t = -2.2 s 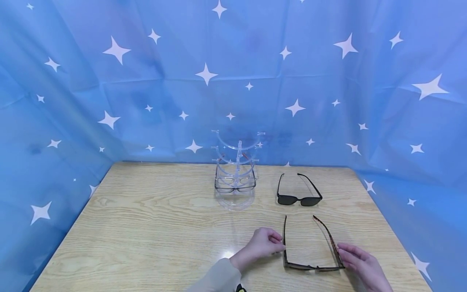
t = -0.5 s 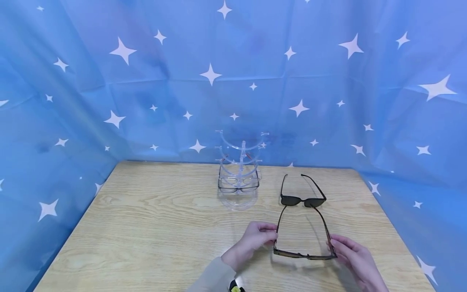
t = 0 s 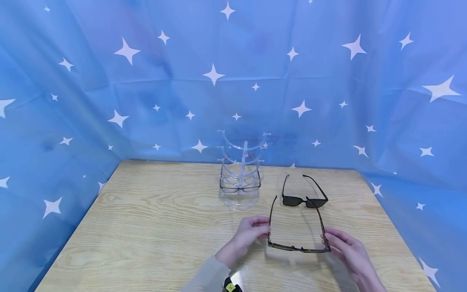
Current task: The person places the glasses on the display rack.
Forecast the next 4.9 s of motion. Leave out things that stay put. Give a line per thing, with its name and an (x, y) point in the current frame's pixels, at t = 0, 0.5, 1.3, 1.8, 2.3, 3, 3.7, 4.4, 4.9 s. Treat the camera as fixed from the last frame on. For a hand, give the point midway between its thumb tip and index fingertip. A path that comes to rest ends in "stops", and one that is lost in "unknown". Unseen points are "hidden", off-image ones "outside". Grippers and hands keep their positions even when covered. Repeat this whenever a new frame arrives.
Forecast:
brown tortoiseshell sunglasses: (298, 249) (287, 242) (268, 238) (258, 237) (254, 231) (249, 213) (247, 195) (243, 176) (244, 168)
left hand: (276, 226) (264, 220) (245, 218) (235, 217) (229, 211) (225, 195) (225, 179) (223, 162) (224, 155)
right hand: (332, 234) (321, 225) (299, 217) (290, 214) (286, 206) (281, 191) (277, 176) (273, 161) (274, 155)

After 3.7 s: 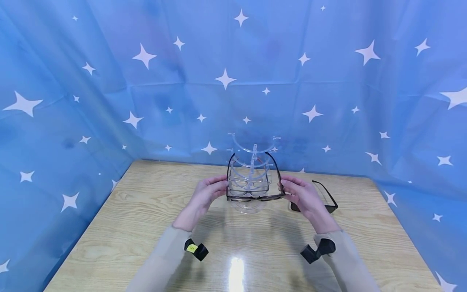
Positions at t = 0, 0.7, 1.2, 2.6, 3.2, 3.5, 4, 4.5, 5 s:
brown tortoiseshell sunglasses: (255, 198) (252, 179) (253, 170) stops
left hand: (233, 181) (232, 164) (233, 157) (234, 157) (233, 158) (231, 158) (229, 164) (229, 173) (232, 181)
right hand: (286, 180) (282, 164) (283, 159) (283, 158) (283, 159) (283, 159) (289, 165) (291, 173) (291, 181)

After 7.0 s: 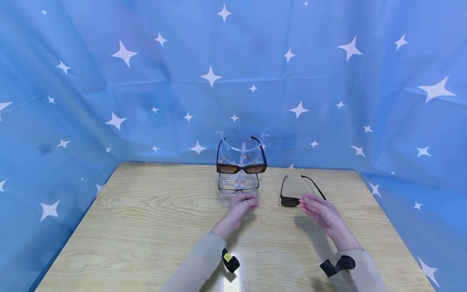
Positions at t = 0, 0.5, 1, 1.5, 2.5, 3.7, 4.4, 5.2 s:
black sunglasses: (298, 201) (298, 201) (298, 201) (299, 201) (300, 202) (306, 208) (312, 214) hidden
left hand: (264, 200) (276, 197) (283, 194) (291, 196) (289, 196) (296, 192) (298, 191) (293, 186)
right hand: (310, 199) (320, 200) (335, 197) (336, 198) (334, 199) (347, 203) (353, 202) (352, 194)

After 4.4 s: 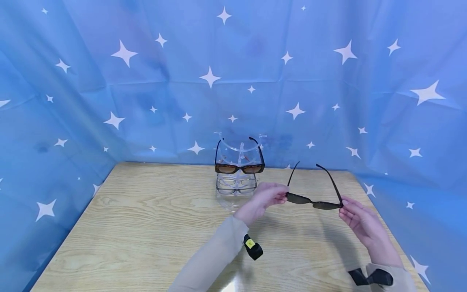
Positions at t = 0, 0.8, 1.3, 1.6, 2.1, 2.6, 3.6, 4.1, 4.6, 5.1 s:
black sunglasses: (312, 202) (309, 196) (301, 191) (294, 188) (283, 183) (269, 177) (246, 159) (244, 153) stops
left hand: (295, 191) (291, 185) (281, 180) (273, 178) (262, 174) (246, 170) (225, 153) (223, 148) stops
right hand: (348, 202) (347, 193) (339, 187) (332, 183) (320, 175) (304, 169) (280, 148) (276, 144) stops

